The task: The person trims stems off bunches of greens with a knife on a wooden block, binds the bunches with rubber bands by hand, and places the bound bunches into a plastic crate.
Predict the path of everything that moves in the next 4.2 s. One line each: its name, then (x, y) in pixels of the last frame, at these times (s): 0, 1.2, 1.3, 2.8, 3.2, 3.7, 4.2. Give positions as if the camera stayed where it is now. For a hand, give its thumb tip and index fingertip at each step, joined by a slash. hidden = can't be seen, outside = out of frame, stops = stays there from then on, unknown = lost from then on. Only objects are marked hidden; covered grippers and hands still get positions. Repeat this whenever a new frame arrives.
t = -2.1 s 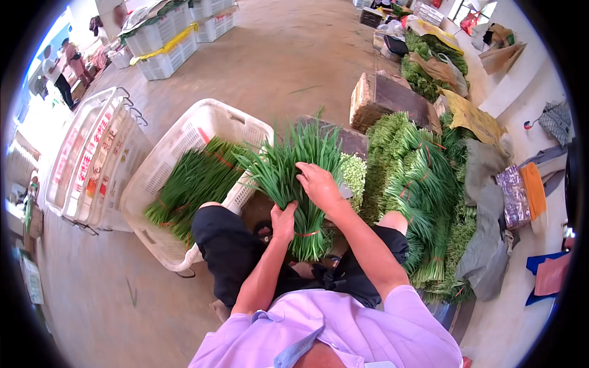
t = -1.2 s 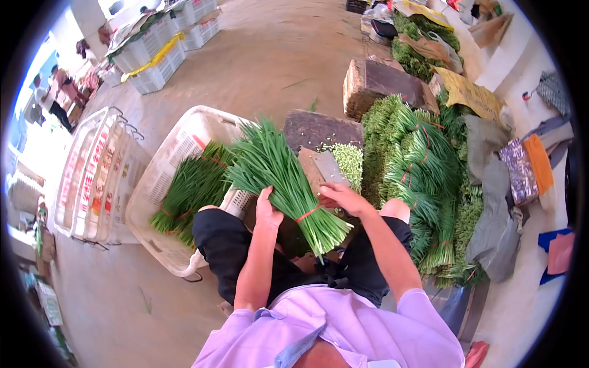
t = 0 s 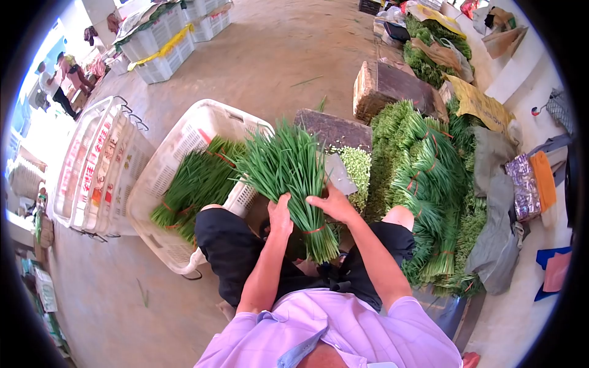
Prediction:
bunch of green stalks with red band: (296, 186) (302, 182) (301, 182) (304, 192) (312, 191) (298, 193) (299, 202)
left hand: (287, 194)/(286, 186) (298, 197)/(297, 192) (298, 197)/(295, 192) (306, 202)/(300, 194) (308, 202)/(302, 195) (291, 199)/(290, 192) (281, 194)/(295, 187)
right hand: (309, 198)/(318, 179) (277, 192)/(276, 188) (270, 190)/(269, 185) (262, 160)/(264, 156) (256, 177)/(259, 171) (328, 133)/(324, 144) (304, 195)/(315, 182)

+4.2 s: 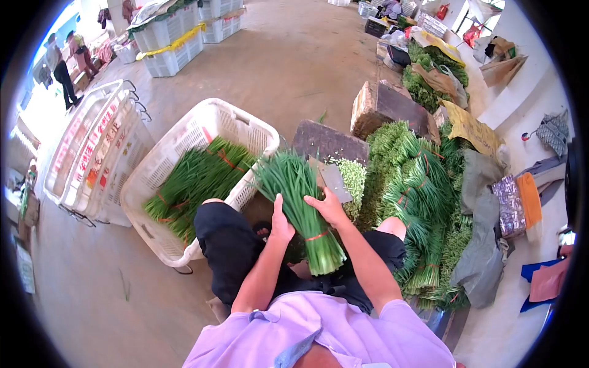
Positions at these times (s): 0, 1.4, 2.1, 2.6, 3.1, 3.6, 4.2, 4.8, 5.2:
bunch of green stalks with red band: (299, 204) (292, 189) (292, 190) (307, 195) (302, 152) (239, 135) (186, 192) (186, 191) (185, 179)
left hand: (284, 195)/(297, 189) (293, 200)/(291, 193) (296, 202)/(294, 196) (291, 179)/(302, 178) (290, 206)/(265, 160) (195, 174)/(173, 147) (181, 221)/(174, 204) (182, 218)/(173, 204) (186, 186)/(183, 179)
right hand: (306, 197)/(316, 187) (292, 187)/(292, 176) (287, 190)/(288, 191) (331, 218)/(324, 207) (318, 162)/(302, 160) (227, 154)/(212, 149) (244, 155)/(256, 149) (324, 209)/(324, 203) (335, 216)/(331, 210)

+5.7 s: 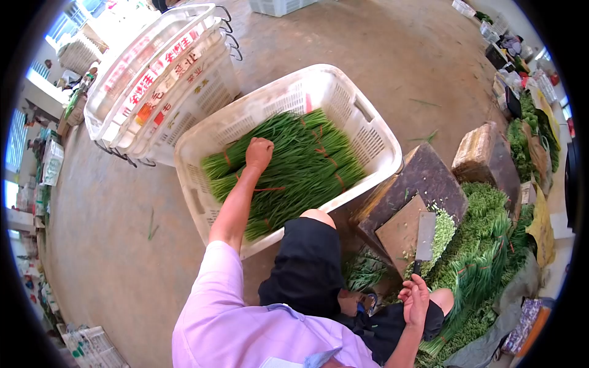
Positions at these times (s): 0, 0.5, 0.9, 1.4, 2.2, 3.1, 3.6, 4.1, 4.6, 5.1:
bunch of green stalks with red band: (469, 274) (469, 274) (469, 274) (469, 274) (467, 280) (488, 270) (467, 250) (414, 291) (394, 269) (377, 229)
cleaver with black handle: (424, 241) (424, 241) (424, 241) (424, 241) (424, 241) (424, 241) (424, 241) (424, 241) (428, 239) (441, 243)
left hand: (270, 146)/(271, 146) (187, 145)/(191, 146) (247, 162)/(242, 161) (222, 155)/(224, 157) (368, 314)/(387, 294) (366, 314)/(379, 292) (439, 349)/(472, 300) (428, 307)/(436, 261) (412, 272)/(419, 238) (405, 248)/(413, 218)
right hand: (416, 286)/(414, 276) (418, 290)/(416, 278) (421, 295)/(419, 282) (453, 335)/(453, 320) (478, 267)/(492, 256) (481, 276)/(497, 263) (478, 264)/(495, 238) (411, 311)/(459, 276) (408, 273)/(423, 256) (432, 272)/(439, 262)

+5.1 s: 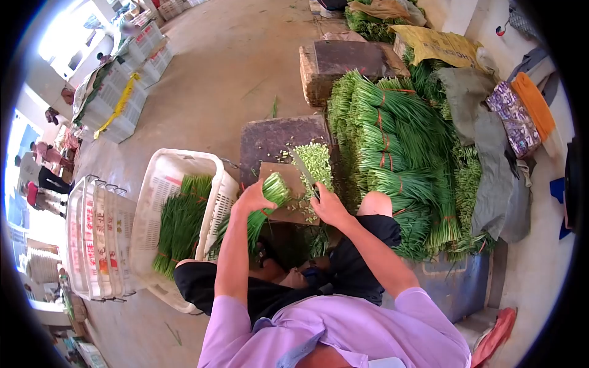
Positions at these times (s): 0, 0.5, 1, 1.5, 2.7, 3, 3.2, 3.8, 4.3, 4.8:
bunch of green stalks with red band: (250, 213) (247, 216) (246, 212) (245, 213) (246, 214) (232, 232) (229, 243) (218, 244) (216, 250) (224, 243)
cleaver with black handle: (305, 172) (299, 179) (291, 188) (290, 188) (293, 172) stops
left hand: (275, 207)/(266, 182) (287, 203)/(266, 174) (282, 200)/(269, 183) (281, 201)/(270, 184) (272, 198)/(256, 179) (243, 201)/(216, 189) (224, 205)/(201, 199) (189, 229)/(175, 215) (192, 232)/(180, 219) (182, 232)/(184, 207)
right hand: (314, 199)/(319, 186) (312, 211)/(315, 197) (303, 211)/(305, 202) (294, 202)/(300, 202) (304, 184)/(313, 179) (233, 214)/(231, 205) (220, 224)/(217, 219) (272, 245)/(270, 241) (187, 234)/(192, 227) (206, 251)/(203, 214)

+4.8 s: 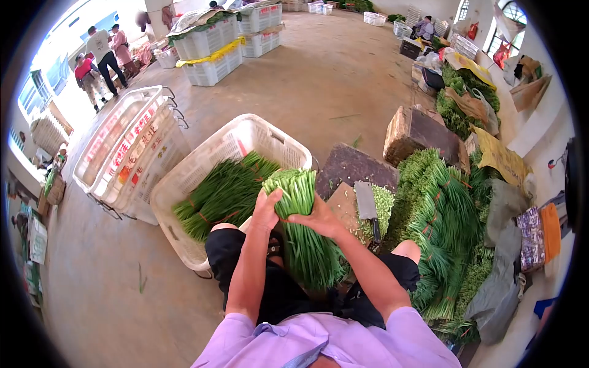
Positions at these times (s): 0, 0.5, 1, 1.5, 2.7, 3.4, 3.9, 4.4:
bunch of green stalks with red band: (302, 225) (307, 221) (305, 221) (305, 221) (309, 220) (304, 222) (322, 169) (297, 195)
left hand: (281, 193)/(285, 175) (318, 217)/(307, 194) (317, 218)/(299, 193) (318, 218)/(299, 192) (319, 219)/(299, 193) (309, 210)/(300, 192) (278, 192)/(302, 196) (290, 199)/(303, 196)
right hand: (289, 222)/(299, 191) (325, 185)/(337, 165) (315, 188)/(316, 179) (313, 177)/(317, 172) (330, 179)/(328, 175) (322, 224)/(326, 203) (333, 175)/(331, 147) (351, 222)/(349, 208)

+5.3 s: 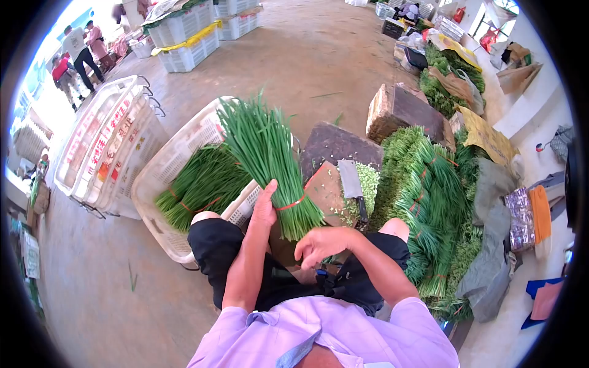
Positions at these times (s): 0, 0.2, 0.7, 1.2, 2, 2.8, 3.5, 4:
bunch of green stalks with red band: (271, 170) (273, 170) (279, 169) (279, 171) (274, 172) (300, 176) (305, 175) (297, 165)
left hand: (272, 179)/(283, 174) (269, 182)/(283, 177) (264, 183)/(285, 176) (269, 186)/(292, 180) (269, 182)/(285, 177) (295, 198)/(302, 188) (301, 197)/(308, 186) (292, 180)/(300, 178)
right hand: (303, 256)/(301, 257) (317, 182)/(314, 186) (331, 184)/(328, 188) (312, 175)/(312, 179) (325, 215)/(323, 216) (332, 126)/(330, 132) (312, 172)/(309, 173) (305, 205)/(302, 203)

